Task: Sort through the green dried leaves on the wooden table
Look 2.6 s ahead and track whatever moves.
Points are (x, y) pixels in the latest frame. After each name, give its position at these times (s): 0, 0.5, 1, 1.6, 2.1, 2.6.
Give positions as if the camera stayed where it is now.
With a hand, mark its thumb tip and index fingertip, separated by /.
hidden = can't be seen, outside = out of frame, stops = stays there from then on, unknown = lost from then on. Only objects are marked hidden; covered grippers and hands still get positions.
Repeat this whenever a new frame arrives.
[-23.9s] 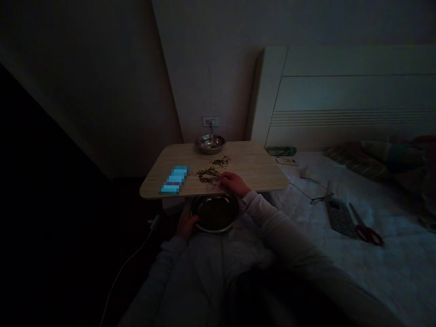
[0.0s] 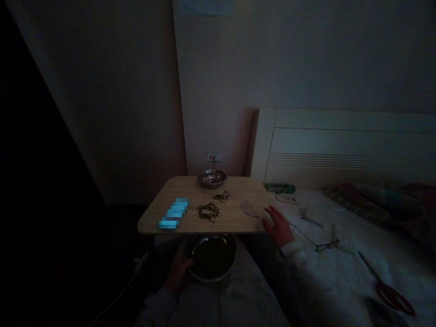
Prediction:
clear plastic scoop: (250, 210) (244, 200) (229, 206) (221, 214) stops
right hand: (263, 219)/(262, 210) (249, 207)/(248, 207) (237, 204)/(235, 203) (225, 212)/(223, 213) stops

